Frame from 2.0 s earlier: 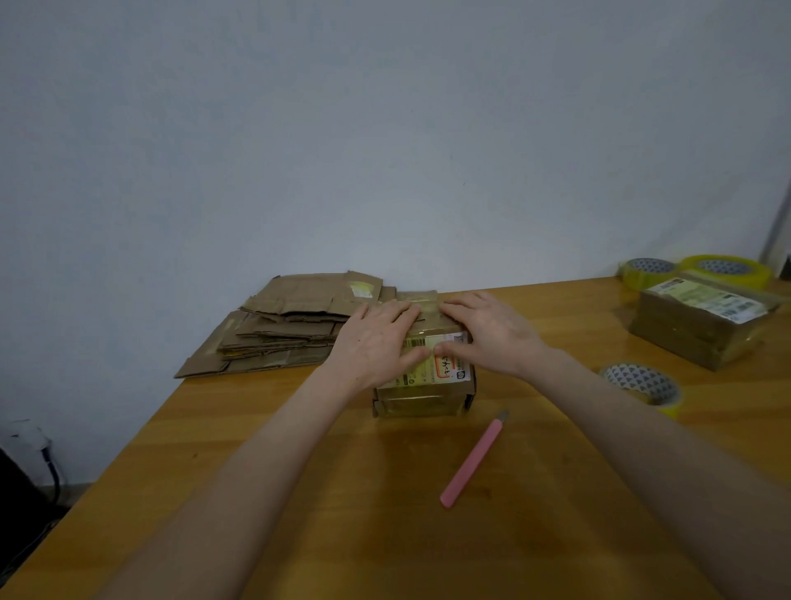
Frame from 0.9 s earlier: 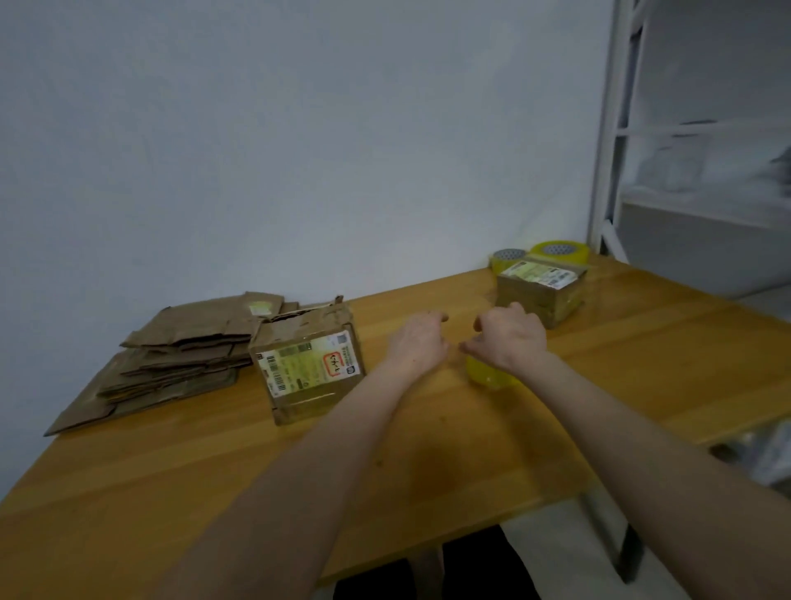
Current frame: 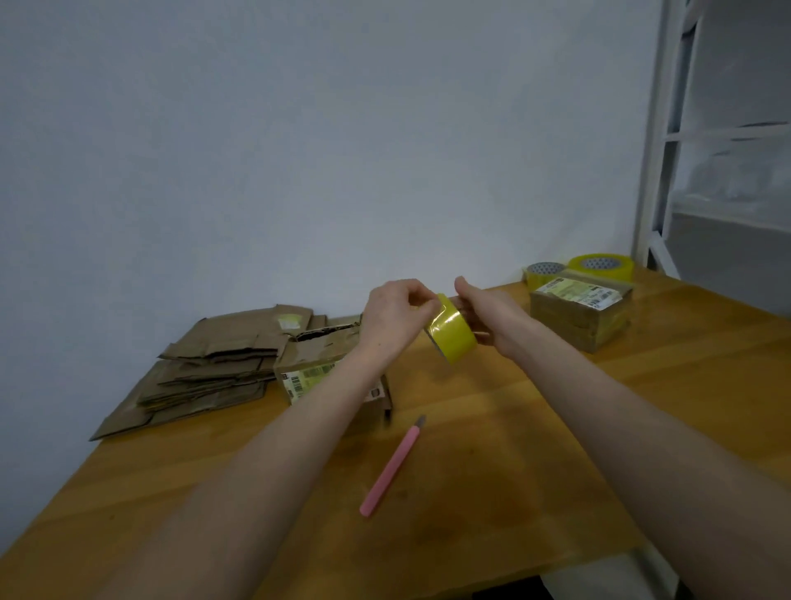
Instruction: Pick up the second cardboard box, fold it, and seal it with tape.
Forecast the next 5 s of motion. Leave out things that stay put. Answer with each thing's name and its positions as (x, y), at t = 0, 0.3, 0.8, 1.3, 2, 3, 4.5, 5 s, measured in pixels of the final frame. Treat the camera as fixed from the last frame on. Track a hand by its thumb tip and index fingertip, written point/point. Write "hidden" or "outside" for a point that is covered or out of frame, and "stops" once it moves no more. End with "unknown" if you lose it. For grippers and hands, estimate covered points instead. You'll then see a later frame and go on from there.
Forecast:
yellow tape roll: (450, 329) (387, 304) (357, 281) (342, 304) (348, 274) (343, 313) (357, 304) (379, 308)
left hand: (437, 300)/(439, 301) (359, 271)/(355, 278) (287, 256)/(286, 269) (267, 306)/(268, 315) (258, 291)/(260, 300) (292, 352)/(290, 369) (329, 375)/(315, 321) (322, 380)/(307, 318)
right hand: (450, 283)/(443, 306) (374, 313)/(388, 282) (337, 269)/(348, 249) (317, 302)/(323, 275) (328, 255)/(346, 241) (323, 298)/(333, 276) (360, 292)/(349, 280) (362, 301)/(365, 280)

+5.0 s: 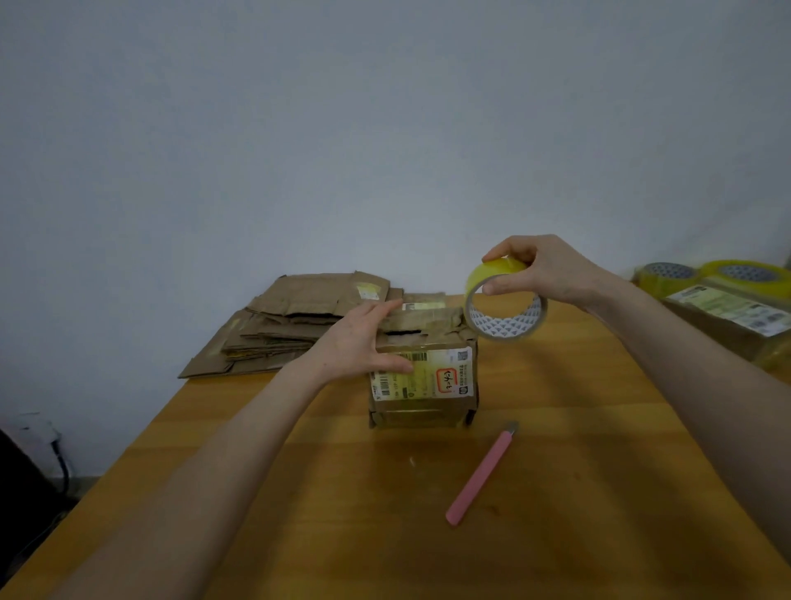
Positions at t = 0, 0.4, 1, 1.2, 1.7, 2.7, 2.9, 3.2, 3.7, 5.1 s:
small cardboard box with yellow label: (424, 367) (424, 370) (420, 369) (419, 366) (417, 365) (414, 363) (416, 360) (416, 364) (411, 363) (407, 365)
yellow tape roll: (504, 299) (510, 309) (505, 338) (505, 337) (500, 340) (497, 344) (496, 344) (500, 346) (496, 345) (530, 358)
left hand: (417, 367)/(404, 295) (413, 367)/(406, 297) (407, 366)/(399, 304) (416, 367)/(395, 298) (417, 359)/(387, 312) (398, 353)/(384, 312) (449, 356)/(447, 308) (472, 351)/(466, 305) (394, 342)/(391, 331) (453, 358)/(458, 301)
right hand: (479, 288)/(482, 263) (486, 300)/(486, 277) (482, 320)/(479, 303) (479, 318)/(477, 303) (475, 317)/(472, 306) (475, 327)/(474, 305) (473, 329)/(473, 306) (476, 332)/(474, 306) (472, 330)/(473, 306) (504, 339)/(502, 328)

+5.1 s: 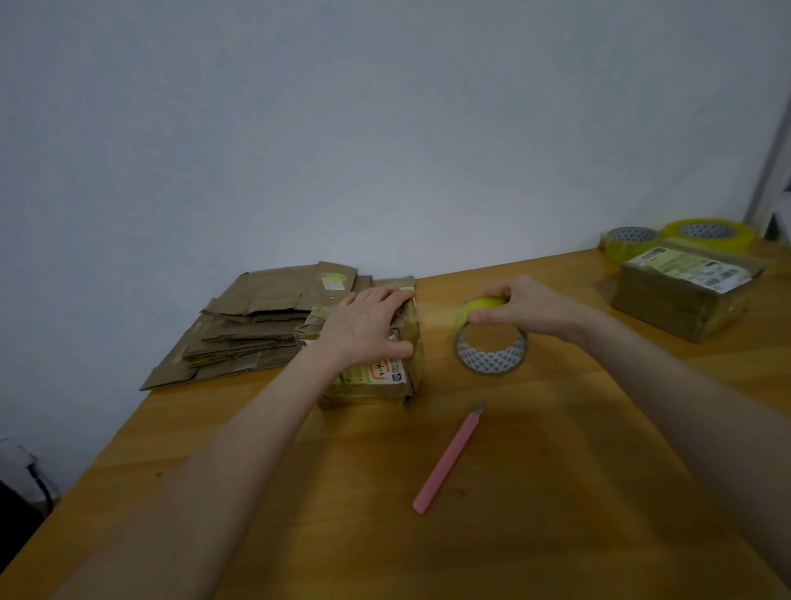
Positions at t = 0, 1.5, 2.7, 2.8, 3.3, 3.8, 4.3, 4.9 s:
small cardboard box with yellow label: (368, 355) (353, 367) (362, 368) stops
yellow tape roll: (491, 336) (470, 341) (466, 334) stops
pink utility knife: (447, 460) (447, 460) (412, 322) (419, 323) (423, 327) stops
left hand: (414, 343)/(417, 284) (414, 342)/(405, 288) (418, 310)/(403, 312) (422, 313)/(407, 317) (424, 318)/(412, 323) (422, 319)/(411, 324) (417, 324)/(412, 322) (416, 324)/(408, 328)
right hand: (462, 319)/(462, 308) (429, 328)/(438, 326) (433, 328)/(437, 328) (435, 327)/(440, 328) (436, 327)/(439, 326) stops

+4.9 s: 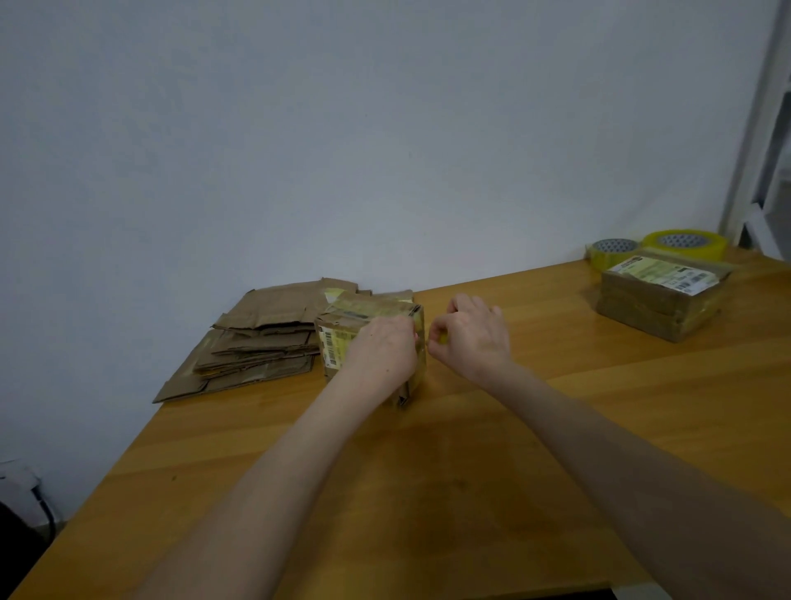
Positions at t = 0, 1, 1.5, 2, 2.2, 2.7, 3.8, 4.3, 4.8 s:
small cardboard box with yellow label: (363, 339) (363, 339) (363, 339) (363, 339) (363, 339) (363, 339) (363, 339) (363, 339) (365, 323)
yellow tape roll: (457, 338) hidden hidden (471, 351) (473, 353) (476, 358) (543, 319) (581, 338) (582, 379)
pink utility knife: (417, 335) (416, 336) (414, 333) (394, 334) (409, 342) (417, 360) (415, 432) stops
left hand: (413, 330)/(405, 334) (417, 330)/(411, 335) (415, 329)/(409, 330) (396, 331)/(390, 336) (411, 336)/(407, 335) (400, 387)/(414, 353) (520, 301)/(512, 302) (507, 269)/(509, 270) (364, 278)/(346, 272)
right hand: (426, 332)/(429, 332) (426, 327)/(433, 328) (425, 321)/(430, 321) (437, 329)/(446, 334) (448, 326)/(454, 330) (465, 323)/(469, 333) (512, 323)/(522, 320) (565, 326)/(570, 310) (373, 314)/(398, 290)

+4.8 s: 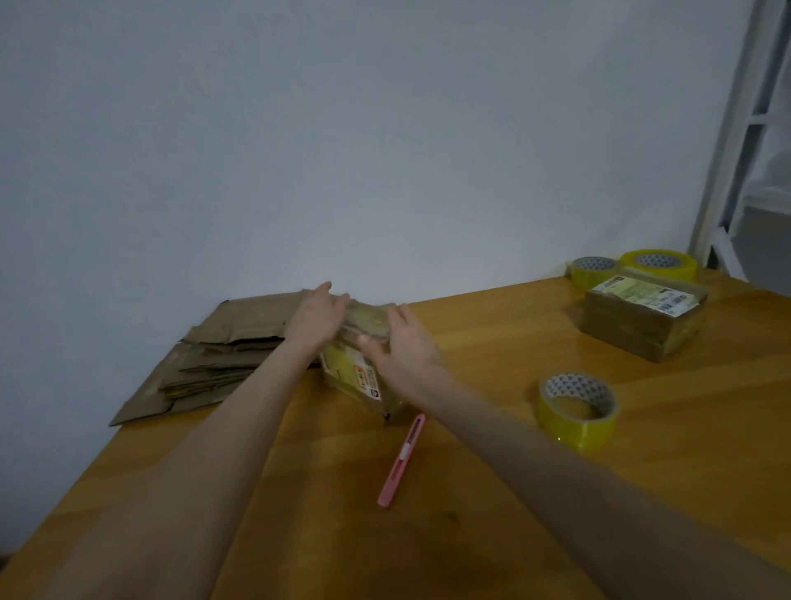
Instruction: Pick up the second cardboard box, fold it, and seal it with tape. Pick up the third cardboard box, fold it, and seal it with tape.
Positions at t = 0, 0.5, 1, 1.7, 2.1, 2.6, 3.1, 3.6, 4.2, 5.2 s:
small cardboard box with yellow label: (362, 356) (361, 370) (358, 372) (359, 362) (428, 292) (534, 299) (579, 297) stops
pink utility knife: (402, 460) (402, 460) (402, 460) (402, 460) (402, 460) (402, 460) (402, 460) (402, 460) (402, 460) (261, 486)
plain brown folding cardboard box: (247, 319) (247, 319) (247, 319) (247, 319) (247, 319) (247, 319) (247, 319) (247, 319) (270, 322) (325, 351)
left hand: (349, 293)/(329, 287) (357, 317)/(316, 329) (339, 349)/(311, 330) (312, 329)/(314, 342) (403, 286)/(387, 269) (525, 291)/(524, 283) (515, 309)/(506, 280) (378, 344)/(370, 318) (287, 332)/(283, 321) (279, 473)/(264, 468)
right hand: (360, 334)/(385, 308) (360, 315)/(381, 342) (361, 338)/(380, 350) (378, 324)/(378, 340) (460, 272)/(468, 248) (555, 282)/(553, 267) (545, 292)/(543, 267) (407, 328)/(409, 305) (318, 332)/(323, 330) (385, 373)/(378, 364)

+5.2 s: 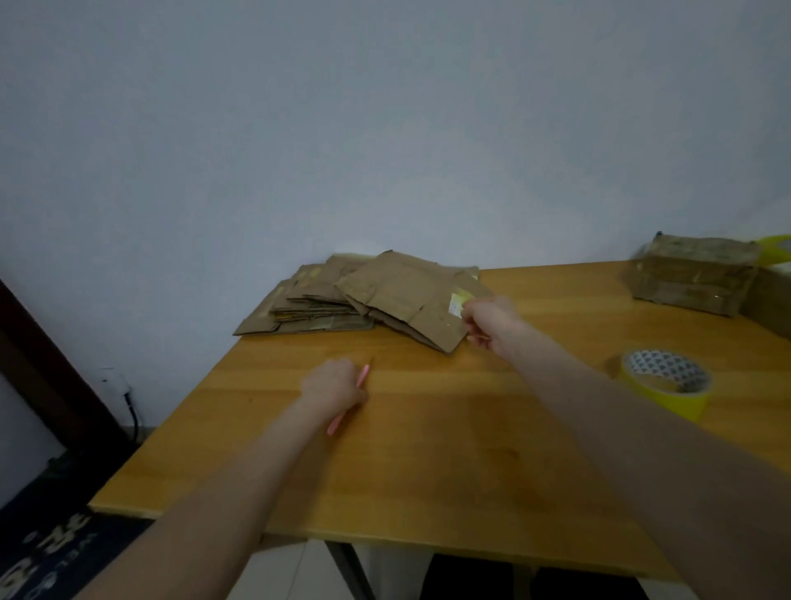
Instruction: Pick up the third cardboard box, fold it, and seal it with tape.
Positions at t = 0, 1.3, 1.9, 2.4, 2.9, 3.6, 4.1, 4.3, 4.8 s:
pink utility knife: (350, 396) hidden (314, 387) (314, 387) (314, 387) hidden hidden hidden hidden
plain brown folding cardboard box: (410, 298) (446, 273) (464, 324) (468, 320) (470, 321) (470, 328) (463, 342) (463, 340) (460, 349)
left hand: (363, 391)/(351, 385) (387, 243)/(361, 246) (434, 325)/(398, 290) (431, 312)/(397, 268) (442, 301)/(422, 275) (438, 286)/(443, 276) (441, 312)/(439, 288) (449, 324)/(439, 273) (440, 273)/(432, 252)
right hand: (467, 321)/(460, 313) (506, 288)/(513, 268) (517, 319)/(559, 270) (495, 324)/(522, 281) (497, 314)/(506, 281) (501, 286)/(502, 269) (499, 315)/(493, 281) (494, 310)/(492, 282) (493, 332)/(493, 303)

